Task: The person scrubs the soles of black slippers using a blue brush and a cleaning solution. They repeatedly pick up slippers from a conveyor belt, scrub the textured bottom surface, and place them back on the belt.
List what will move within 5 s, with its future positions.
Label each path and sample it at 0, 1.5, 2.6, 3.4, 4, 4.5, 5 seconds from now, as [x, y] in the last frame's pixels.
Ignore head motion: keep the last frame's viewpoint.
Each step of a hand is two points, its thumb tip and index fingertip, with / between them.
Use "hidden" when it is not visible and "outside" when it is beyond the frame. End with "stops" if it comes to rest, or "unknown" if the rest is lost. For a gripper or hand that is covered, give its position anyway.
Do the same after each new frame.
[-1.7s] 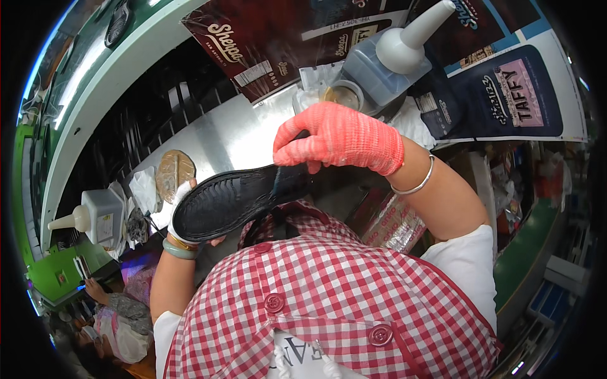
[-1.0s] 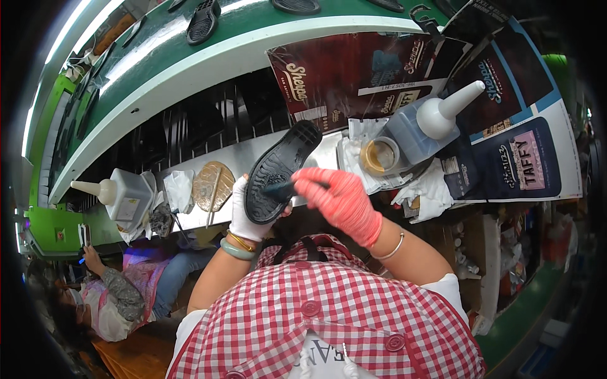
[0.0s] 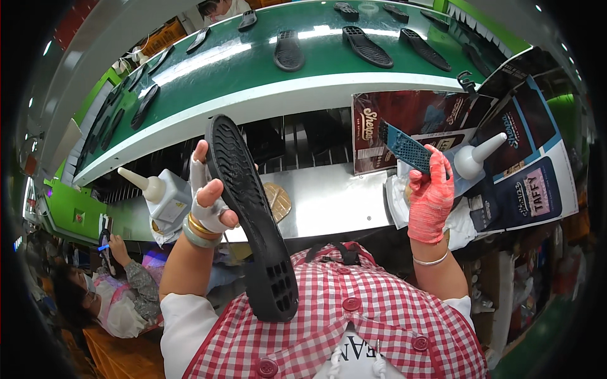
blue brush: [410, 150] [374, 188] [427, 197] [419, 203] [388, 200] [380, 212] [379, 224]
black slipper sole: [251, 216] [222, 69] stops
black slipper sole: [145, 106] [150, 95] [321, 187] [350, 211] [366, 202] [360, 189] [364, 193]
left hand: [238, 218]/[214, 184] [155, 103]/[146, 105] [302, 216]/[313, 190] [321, 209]/[344, 209] [325, 202]/[359, 203] [318, 191]/[354, 184] [324, 190]/[360, 185]
right hand: [440, 156]/[429, 149] [398, 196]/[391, 191] [435, 194]/[435, 194] [439, 199]/[432, 198] [407, 190]/[397, 190] [396, 202]/[386, 202] [393, 215]/[385, 213]

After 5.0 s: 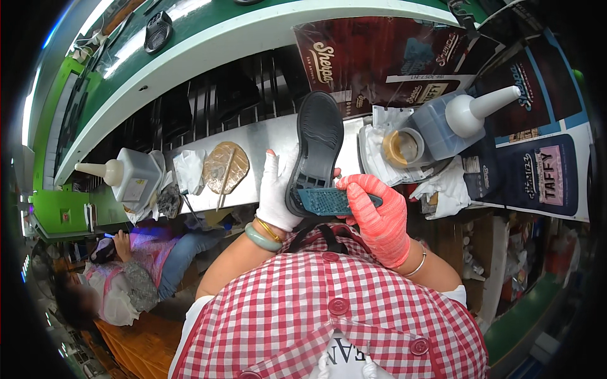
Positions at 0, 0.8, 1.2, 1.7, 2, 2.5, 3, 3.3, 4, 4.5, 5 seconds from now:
blue brush: [330, 201] [319, 215] [306, 221] [336, 220] [364, 201] [411, 155] [401, 159] [341, 184] [348, 164] [369, 128] [349, 180]
black slipper sole: [316, 154] [324, 210] [314, 220] [324, 221] [319, 197] [301, 187] [297, 177] [303, 161] [315, 161] [326, 173] [324, 166]
left hand: [266, 152]/[315, 142] [301, 157]/[345, 183] [306, 159]/[341, 194] [297, 162]/[336, 204] [290, 169]/[318, 185] [272, 191]/[302, 193] [268, 189]/[301, 186] [269, 187]/[311, 173] [293, 208]/[327, 180] [304, 223]/[334, 201] [295, 198]/[331, 181]
right hand: [349, 188]/[340, 184] [324, 195]/[320, 203] [307, 210]/[306, 209] [350, 208]/[345, 208] [397, 185]/[387, 182] [422, 150]/[420, 148] [424, 151]/[414, 152] [374, 171]/[356, 167] [377, 155]/[363, 149] [397, 120]/[381, 119] [375, 167]/[361, 166]

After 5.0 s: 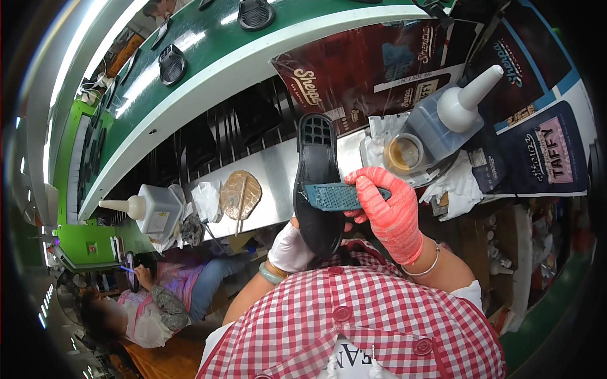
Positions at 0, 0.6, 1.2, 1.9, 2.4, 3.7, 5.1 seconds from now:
blue brush: [337, 196] [328, 227] [314, 238] [317, 240] [341, 234] [337, 225] [340, 155]
black slipper sole: [319, 185] [321, 180] [338, 202] [332, 233] [330, 236] [325, 220] [150, 81]
left hand: [293, 218]/[330, 198] [281, 199]/[320, 188] [295, 200]/[328, 195] [301, 207]/[330, 222] [300, 206]/[320, 218] [287, 198]/[321, 212] [114, 124]/[116, 120]
right hand: [359, 181]/[348, 182] [345, 215]/[336, 213] [327, 226]/[321, 222] [323, 221]/[322, 227] [346, 217]/[342, 222] [365, 243]/[356, 225] [361, 174]/[364, 160]

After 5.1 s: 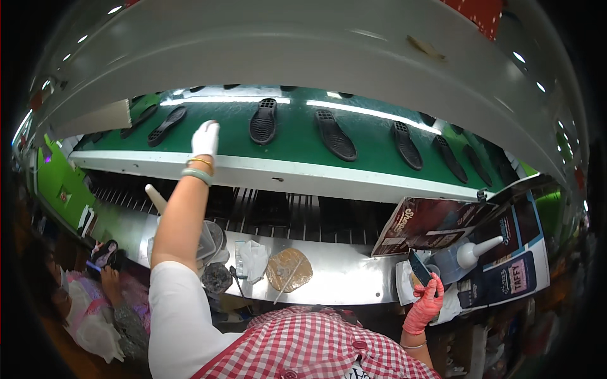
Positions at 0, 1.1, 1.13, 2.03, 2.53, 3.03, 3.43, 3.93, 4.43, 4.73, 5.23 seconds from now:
blue brush: [420, 269] [386, 286] [386, 286] [440, 282] [431, 280] [429, 282] [415, 285] [409, 281] [401, 292] [399, 299] [403, 301]
black slipper sole: [167, 125] [163, 119] [164, 118] [342, 300] [349, 304] [378, 278] [369, 278] [381, 276] [377, 270] [377, 272] [389, 291]
left hand: [215, 124]/[215, 122] [170, 103]/[171, 112] [170, 104]/[172, 111] [334, 312]/[329, 304] [341, 301]/[350, 308] [372, 278]/[373, 275] [351, 275]/[364, 276] [361, 275]/[374, 274] [356, 272]/[373, 267] [350, 270]/[375, 266] [365, 272]/[385, 283]
right hand: [433, 281]/[431, 275] [403, 292]/[397, 290] [404, 292]/[397, 289] [448, 283]/[443, 282] [438, 279]/[435, 280] [439, 280]/[435, 280] [435, 278]/[426, 277] [423, 274]/[414, 274] [413, 285]/[405, 285] [410, 292]/[404, 291] [413, 291]/[403, 293]

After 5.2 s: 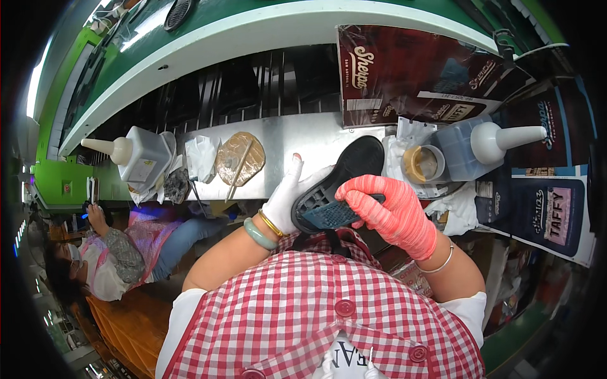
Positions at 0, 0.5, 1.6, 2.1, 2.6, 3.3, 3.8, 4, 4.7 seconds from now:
blue brush: [334, 213] [315, 210] [434, 169] [430, 175] [353, 179] [373, 156] [375, 160] [361, 181] [338, 223]
black slipper sole: [340, 184] [319, 211] [297, 175] [302, 181] [318, 156] [334, 162] [333, 171] [332, 169] [337, 173]
left hand: [295, 154]/[343, 170] [311, 154]/[348, 190] [260, 171]/[289, 173] [272, 186]/[299, 188] [283, 180]/[324, 172] [298, 200]/[336, 183] [297, 207]/[336, 194] [295, 201]/[335, 188] [291, 178]/[330, 177]
right hand: [352, 197]/[341, 196] [318, 197]/[317, 197] [447, 168]/[444, 165] [448, 172]/[443, 171] [383, 168]/[367, 163] [400, 148]/[386, 144] [404, 147]/[390, 146] [389, 169]/[375, 167] [360, 212]/[350, 208]

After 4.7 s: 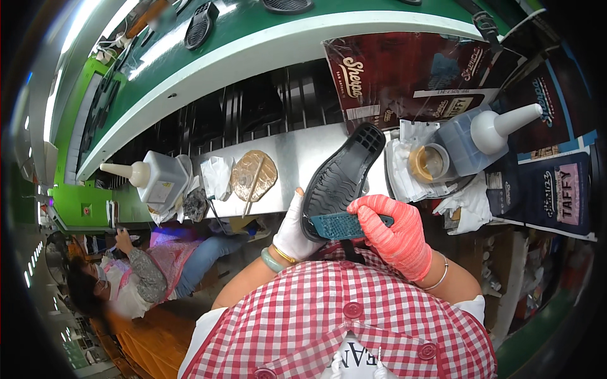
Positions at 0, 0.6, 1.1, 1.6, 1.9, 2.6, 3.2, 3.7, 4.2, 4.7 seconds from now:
blue brush: [341, 226] [328, 218] [348, 219] [377, 222] [400, 220] [372, 217] [430, 137] [414, 136] [398, 139] [401, 140]
black slipper sole: [341, 180] [333, 214] [342, 219] [347, 225] [348, 220] [345, 213] [221, 213] [193, 205] [161, 134] [139, 63]
left hand: [298, 188]/[336, 185] [323, 187]/[351, 205] [325, 182]/[355, 206] [328, 188]/[337, 200] [328, 183]/[344, 202] [319, 179]/[351, 200] [253, 180]/[212, 148] [178, 194]/[136, 170] [146, 166]/[171, 130] [163, 77]/[187, 68]
right hand: [361, 213]/[352, 210] [337, 200]/[333, 202] [361, 202]/[355, 206] [389, 210]/[381, 212] [416, 211]/[408, 210] [399, 234]/[393, 217] [469, 148]/[453, 138] [446, 145]/[435, 138] [425, 146]/[417, 138] [424, 147]/[420, 142]

